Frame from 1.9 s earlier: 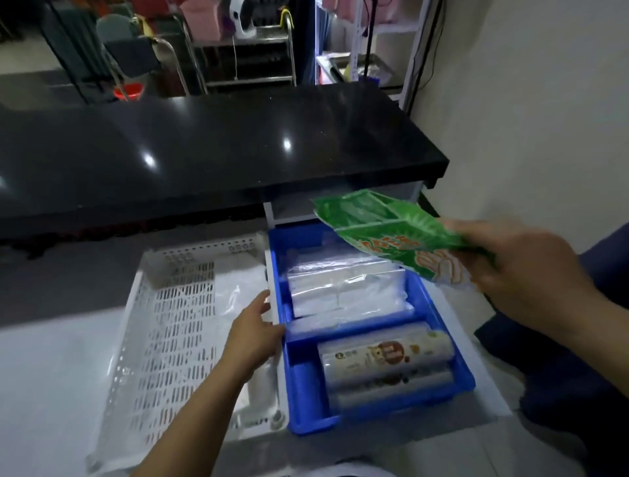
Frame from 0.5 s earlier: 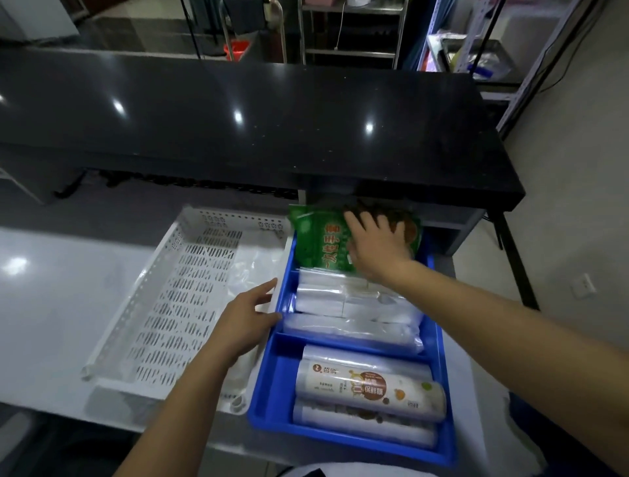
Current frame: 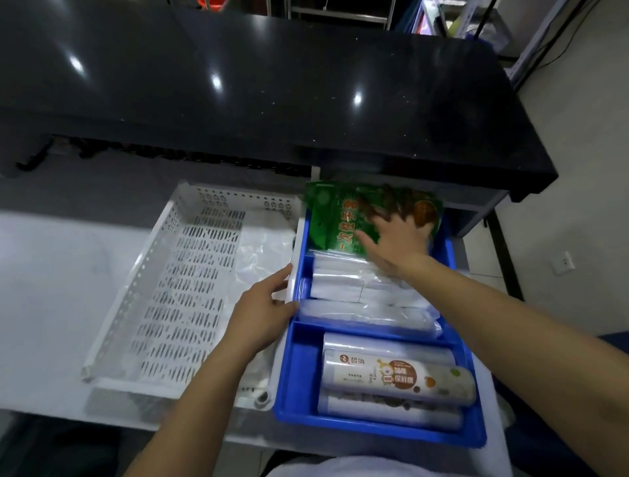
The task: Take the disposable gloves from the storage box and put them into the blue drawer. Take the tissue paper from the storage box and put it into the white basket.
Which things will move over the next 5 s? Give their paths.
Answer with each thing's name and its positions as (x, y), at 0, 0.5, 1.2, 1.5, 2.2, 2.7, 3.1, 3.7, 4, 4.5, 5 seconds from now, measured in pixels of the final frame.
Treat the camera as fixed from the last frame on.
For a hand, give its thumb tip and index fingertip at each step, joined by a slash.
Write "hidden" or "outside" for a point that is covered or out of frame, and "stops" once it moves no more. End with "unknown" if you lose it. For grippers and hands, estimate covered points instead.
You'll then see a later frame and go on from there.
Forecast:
left hand: (297, 300)/(289, 259) (300, 299)/(290, 258) outside outside outside outside outside outside outside outside outside
right hand: (358, 229)/(367, 219) (357, 244)/(366, 207) outside outside outside outside outside outside outside outside outside

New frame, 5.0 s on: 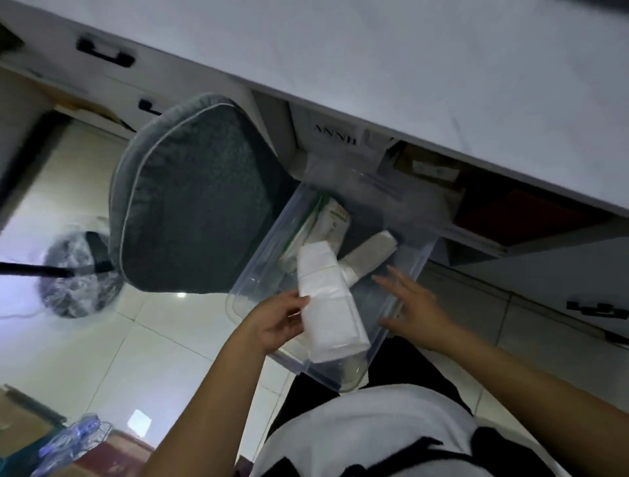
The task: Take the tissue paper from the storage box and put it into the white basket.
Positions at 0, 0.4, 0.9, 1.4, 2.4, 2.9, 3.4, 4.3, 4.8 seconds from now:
banded white tissue paper bundle: (329, 298) (309, 316) (438, 265) outside outside outside outside outside outside
left hand: (312, 304)/(317, 293) (296, 328)/(315, 310) (395, 293)/(410, 260) outside outside outside outside outside (430, 398)/(385, 375)
right hand: (379, 323)/(376, 277) (345, 283)/(323, 261) (460, 278)/(451, 265) outside outside outside outside outside (550, 384)/(508, 331)

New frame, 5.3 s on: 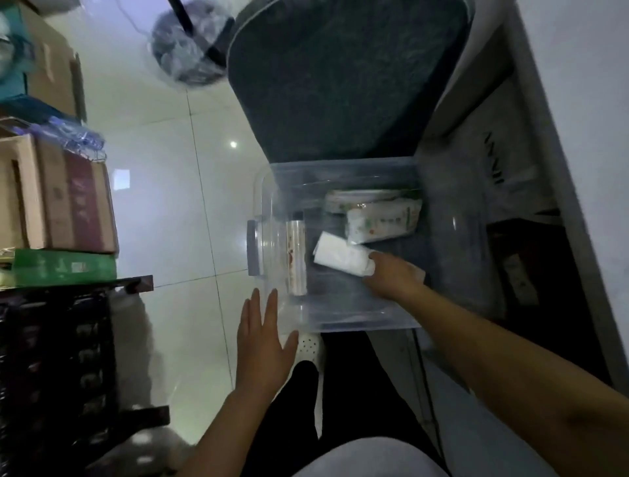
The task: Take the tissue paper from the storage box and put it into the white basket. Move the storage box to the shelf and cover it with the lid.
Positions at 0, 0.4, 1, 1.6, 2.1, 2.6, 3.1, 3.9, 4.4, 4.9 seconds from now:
banded white tissue paper bundle: (362, 261) (363, 264) (363, 275) (416, 324) outside outside outside outside hidden hidden
left hand: (296, 330)/(272, 290) (308, 320)/(286, 296) (308, 332)/(293, 297) (408, 387)/(413, 323) unknown
right hand: (362, 278)/(367, 264) (367, 272)/(380, 253) (379, 273)/(374, 270) (450, 395)/(437, 346) unknown

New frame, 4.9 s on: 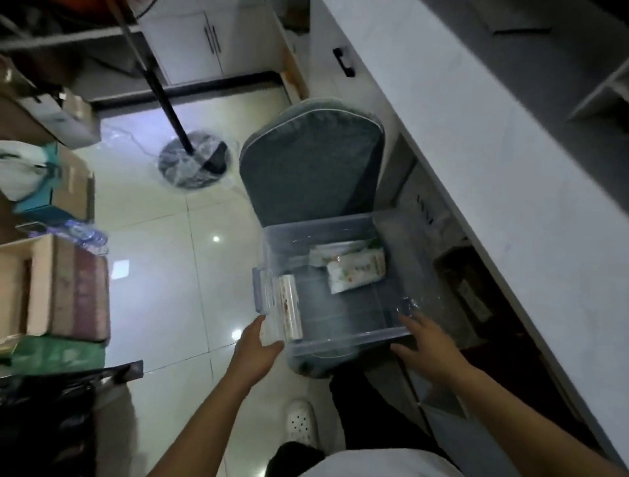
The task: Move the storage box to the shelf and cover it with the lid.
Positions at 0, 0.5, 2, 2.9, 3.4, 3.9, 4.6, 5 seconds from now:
clear plastic storage box: (344, 283) (345, 295) (320, 348) outside outside outside outside outside
left hand: (284, 339)/(277, 316) (274, 290)/(261, 287) (244, 258)/(247, 267) outside outside unknown
right hand: (391, 345)/(398, 316) (374, 341)/(373, 329) (446, 390)/(411, 402) unknown

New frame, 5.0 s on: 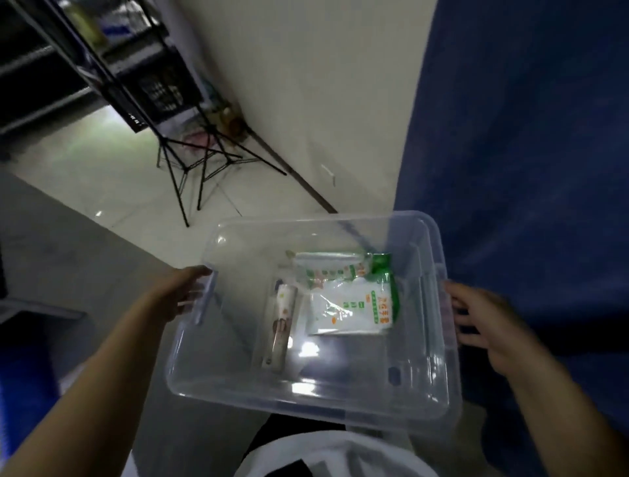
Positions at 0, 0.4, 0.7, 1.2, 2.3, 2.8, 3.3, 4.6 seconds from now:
clear plastic storage box: (319, 317) (246, 158) (196, 107) (120, 71) outside outside outside (77, 106)
left hand: (212, 271)/(206, 280) (158, 180)/(160, 189) (112, 133)/(116, 147) (40, 119)/(39, 125) outside outside outside (81, 92)/(83, 91)
right hand: (437, 274)/(430, 281) (327, 113)/(327, 121) (262, 56)/(265, 70) (169, 36)/(168, 41) outside outside (14, 27)/(13, 29) (100, 119)/(100, 119)

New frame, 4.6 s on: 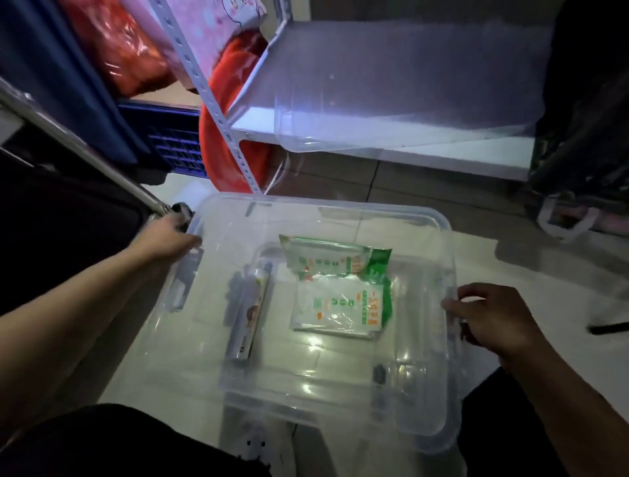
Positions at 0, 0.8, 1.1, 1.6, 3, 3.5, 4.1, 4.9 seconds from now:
clear plastic storage box: (310, 315) (296, 276) (296, 276) (296, 276) (296, 276) (291, 328) (255, 257) (343, 118)
clear plastic box lid: (408, 90) (378, 41) outside (291, 280) (293, 313) (290, 314) (249, 223) (348, 54)
left hand: (198, 244)/(193, 238) (242, 108)/(236, 88) outside (166, 148)/(165, 142) (183, 278)/(191, 271) (186, 279)/(188, 271) (69, 181)/(104, 160) (134, 107)/(116, 13)
right hand: (441, 306)/(448, 308) (440, 280)/(455, 268) (479, 105)/(589, 63) (456, 230)/(466, 237) (433, 313)/(446, 314) (430, 310)/(441, 310) (486, 261)/(524, 193) outside

